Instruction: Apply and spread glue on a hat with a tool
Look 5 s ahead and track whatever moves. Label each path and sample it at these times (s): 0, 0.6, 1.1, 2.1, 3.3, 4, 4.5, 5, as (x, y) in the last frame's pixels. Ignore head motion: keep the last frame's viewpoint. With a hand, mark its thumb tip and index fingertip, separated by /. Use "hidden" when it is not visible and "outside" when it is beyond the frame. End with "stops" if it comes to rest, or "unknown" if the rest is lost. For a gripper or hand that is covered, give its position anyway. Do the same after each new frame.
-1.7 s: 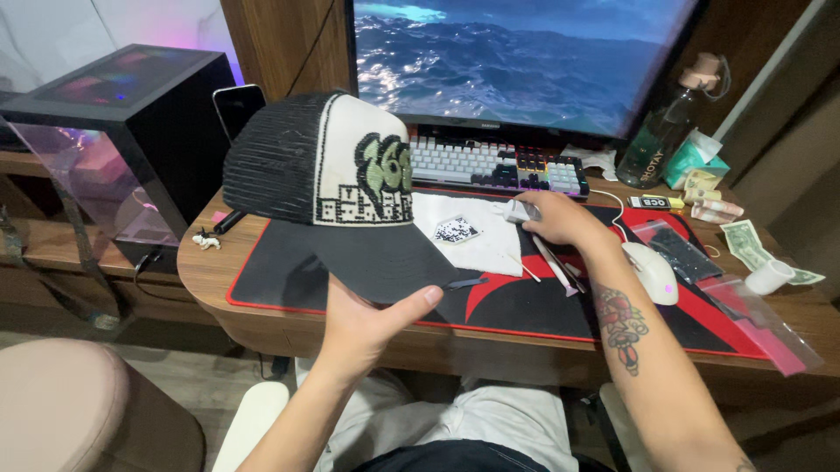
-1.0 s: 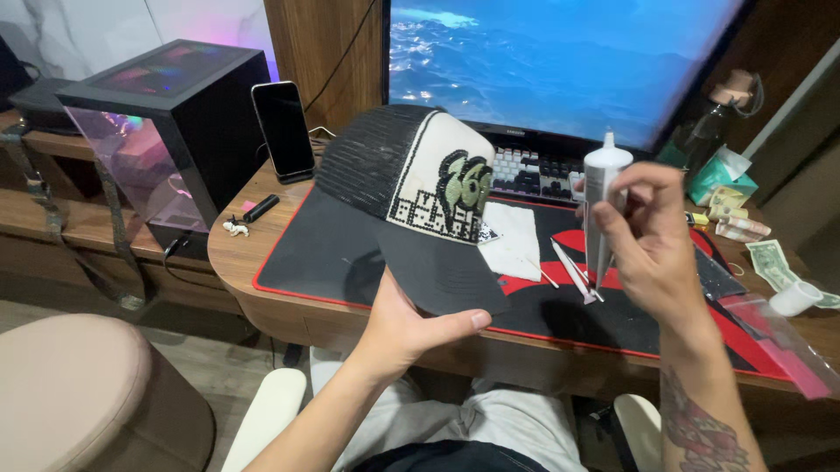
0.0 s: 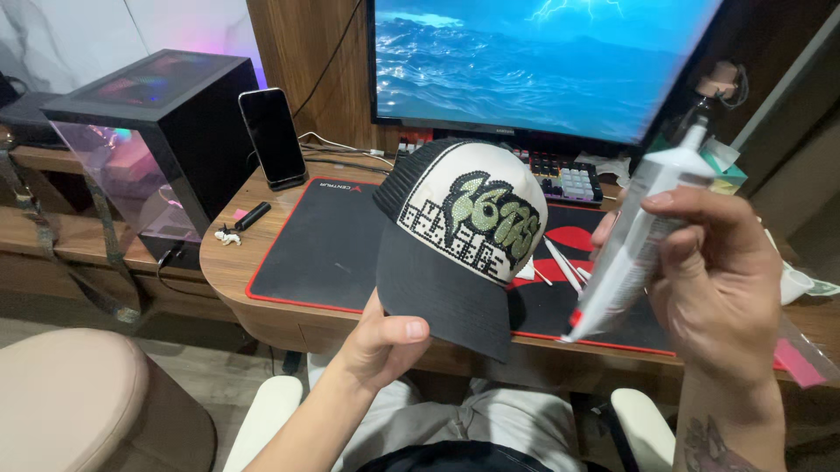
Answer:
black and white trucker cap: (457, 239) (449, 234) (484, 256) (506, 316) (498, 308) stops
B-7000 glue tube: (639, 236) (613, 251) (762, 296) (717, 295) (690, 336) stops
left hand: (425, 329)/(441, 267) (464, 341)/(459, 273) (489, 380)/(491, 288) (479, 384)/(505, 301) (499, 420)/(520, 303) (508, 428)/(526, 310) stops
right hand: (684, 243)/(657, 210) (642, 291)/(602, 207) (735, 305)/(747, 214) (655, 311)/(615, 264) (568, 338)/(554, 287) (573, 338)/(551, 286) stops

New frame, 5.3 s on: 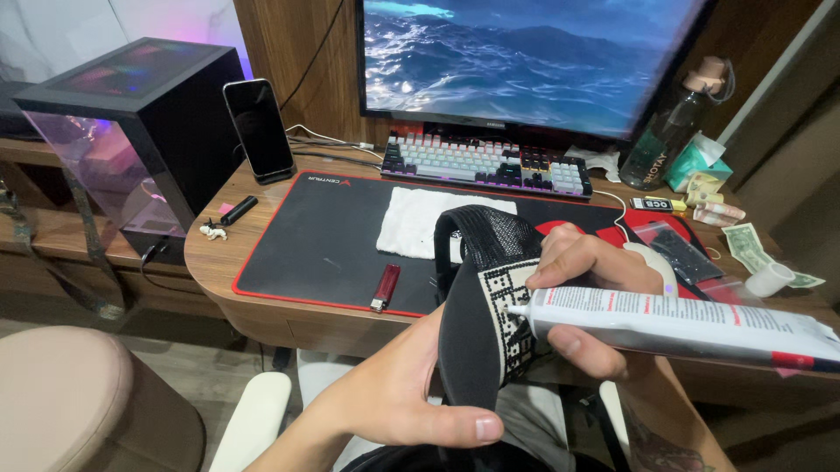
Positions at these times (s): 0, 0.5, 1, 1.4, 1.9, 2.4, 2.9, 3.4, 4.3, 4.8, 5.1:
black and white trucker cap: (488, 302) (488, 302) (487, 302) (494, 308) (313, 199) (175, 171) (218, 179) (238, 181) (288, 173) (299, 173) (292, 171)
B-7000 glue tube: hidden hidden hidden (704, 265) (652, 199) (558, 218) (562, 185) (540, 210) (554, 214) stops
white rhinestone picker pen: hidden hidden hidden hidden (547, 255) (547, 255) (547, 255) (547, 255) (547, 255) (547, 255) (546, 231)
left hand: (495, 424)/(516, 304) (494, 422)/(515, 301) (490, 425)/(512, 297) (457, 368)/(480, 295) (261, 220)/(287, 178) (74, 194)/(116, 126) (106, 201)/(147, 132) (141, 206)/(184, 141) (196, 195)/(239, 165) (217, 217)/(261, 165) (193, 219)/(251, 160)
right hand: (556, 336)/(534, 289) (553, 334)/(534, 290) (566, 339)/(539, 287) (684, 273)/(640, 215) (604, 168)/(607, 158) (570, 195)/(592, 153) (539, 189)/(563, 190) (519, 219)/(512, 195) (542, 252)/(540, 247) (545, 256)/(551, 260) (546, 240)/(542, 213)

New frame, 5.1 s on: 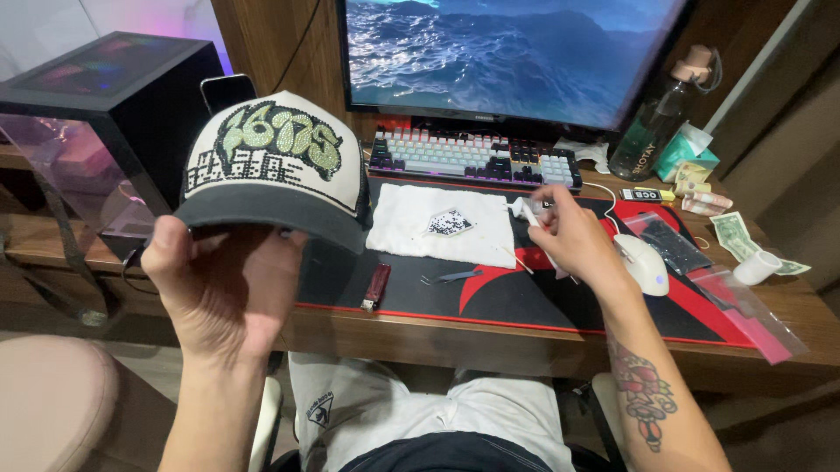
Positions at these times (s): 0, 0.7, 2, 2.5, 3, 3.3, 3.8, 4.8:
black and white trucker cap: (273, 170) (265, 162) (261, 162) (261, 163) (261, 164) (264, 165) (267, 166) (334, 190)
white rhinestone picker pen: (541, 229) (566, 272) (477, 169) (479, 174) (482, 175) (480, 176) (476, 179) (563, 161)
left hand: (166, 226)/(228, 160) (230, 255)/(234, 160) (230, 241)/(253, 157) (234, 242)/(254, 158) (235, 241)/(257, 157) (240, 243)/(257, 154) (240, 243)/(254, 156) (367, 288)/(330, 208)
right hand: (538, 233)/(533, 206) (561, 268)/(558, 269) (447, 176)/(448, 179) (454, 194)/(454, 192) (457, 192)/(456, 189) (457, 191)/(456, 190) (456, 194)/(458, 194) (542, 167)/(527, 173)

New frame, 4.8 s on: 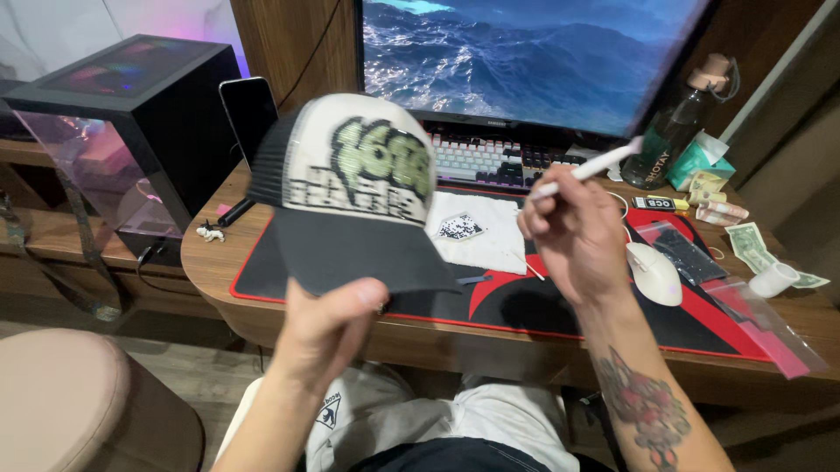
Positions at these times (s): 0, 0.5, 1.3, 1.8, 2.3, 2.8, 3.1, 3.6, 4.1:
black and white trucker cap: (352, 194) (445, 248) (393, 217) (325, 187) (328, 190) (334, 191) (363, 203) (469, 267) (468, 272)
white rhinestone picker pen: (584, 170) (647, 255) (656, 242) (496, 265) (487, 268) stops
small white cotton swab: (534, 271) (534, 271) (534, 271) (531, 268) (528, 266) (527, 265) (530, 231) (524, 283) (511, 310)
left hand: (382, 292)/(347, 212) (527, 405)/(515, 296) (481, 345)/(453, 295) (421, 293)/(357, 221) (422, 289)/(369, 217) (425, 292)/(378, 220) (446, 307)/(422, 265) (543, 423)/(507, 271) (566, 467)/(519, 283)
right hand: (559, 175)/(544, 180) (563, 274)/(555, 267) (591, 196)/(589, 183) (497, 252)/(477, 239) (503, 252)/(479, 231) (524, 267)/(523, 262) (542, 241)/(532, 236) (549, 280)/(544, 270) (541, 318)/(535, 304)

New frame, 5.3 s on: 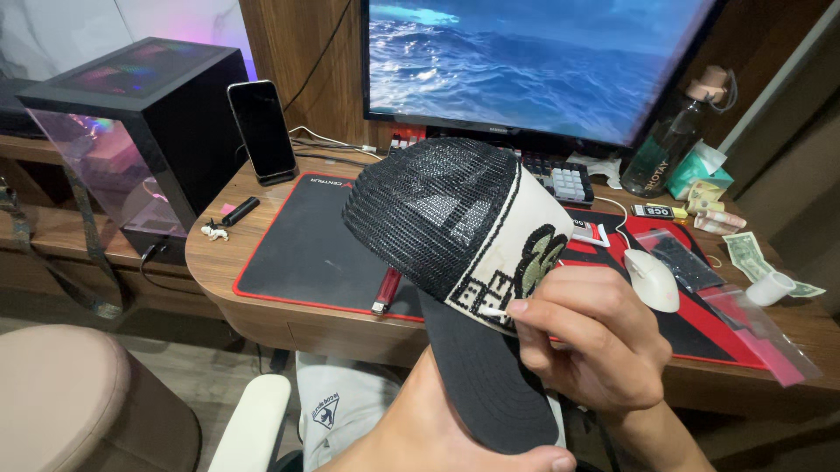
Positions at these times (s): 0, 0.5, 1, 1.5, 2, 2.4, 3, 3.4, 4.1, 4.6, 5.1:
black and white trucker cap: (459, 273) (457, 271) (464, 275) (468, 283) (352, 209) (352, 209) (354, 209) (372, 217) (426, 248) (435, 255) (438, 258)
white rhinestone picker pen: (485, 271) (485, 271) (485, 271) (485, 271) (485, 271) (485, 271) (495, 244) (537, 246) (679, 341) (604, 244) (608, 258)
small white cotton swab: (507, 315) (505, 313) (521, 299) (552, 222) (523, 243) hidden hidden hidden hidden hidden hidden
left hand: (556, 459)/(520, 295) (551, 457)/(524, 301) (548, 451)/(511, 273) (515, 403)/(493, 273) (397, 279)/(365, 220) (394, 274)/(362, 213) (396, 276)/(372, 221) (424, 295)/(402, 242) (514, 387)/(479, 327) (531, 401)/(509, 300) (531, 403)/(509, 311)
right hand: (525, 308)/(518, 305) (525, 311)/(518, 306) (545, 303)/(544, 290) (578, 218)/(572, 224) (512, 243)/(512, 237) (486, 254)/(483, 244) (485, 247)/(477, 236) (551, 232)/(519, 223) (621, 353)/(600, 322) (594, 261)/(555, 261) (530, 286)/(523, 274)

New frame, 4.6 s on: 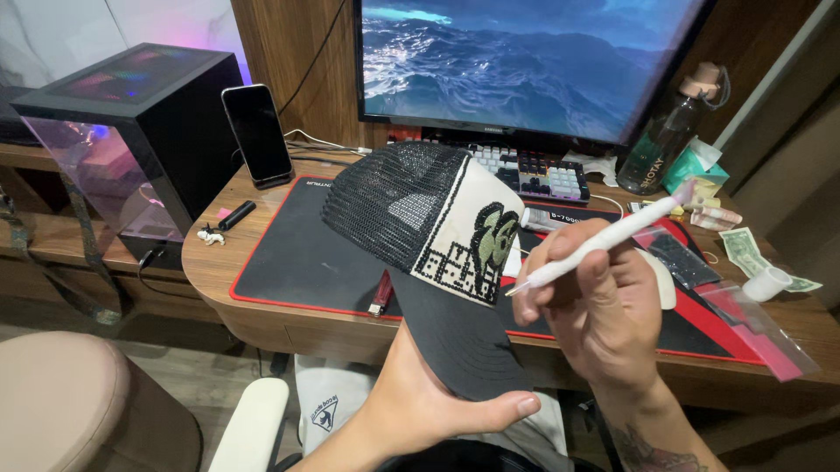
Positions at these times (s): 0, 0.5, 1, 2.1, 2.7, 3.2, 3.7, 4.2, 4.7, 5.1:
black and white trucker cap: (433, 256) (436, 259) (439, 258) (438, 260) (438, 262) (451, 263) (463, 280) (452, 270) stops
white rhinestone picker pen: (601, 243) (605, 257) (612, 327) (609, 337) (607, 334) (640, 282) (629, 272) (609, 304) (606, 307) (604, 310)
left hand: (531, 400)/(507, 299) (531, 402)/(508, 311) (541, 417)/(523, 322) (542, 420)/(521, 336) (540, 418)/(521, 326) (524, 420)/(503, 305) (513, 415)/(509, 294) (533, 424)/(509, 292) (533, 428)/(515, 299) (532, 429)/(510, 295)
right hand: (591, 260)/(553, 260) (528, 286)/(521, 273) (507, 315)/(505, 301) (505, 318)/(503, 302) (501, 316)/(502, 300) (549, 289)/(547, 289) (535, 286)/(531, 279) (506, 303)/(507, 288) (504, 307)/(503, 293) (500, 307)/(501, 294)

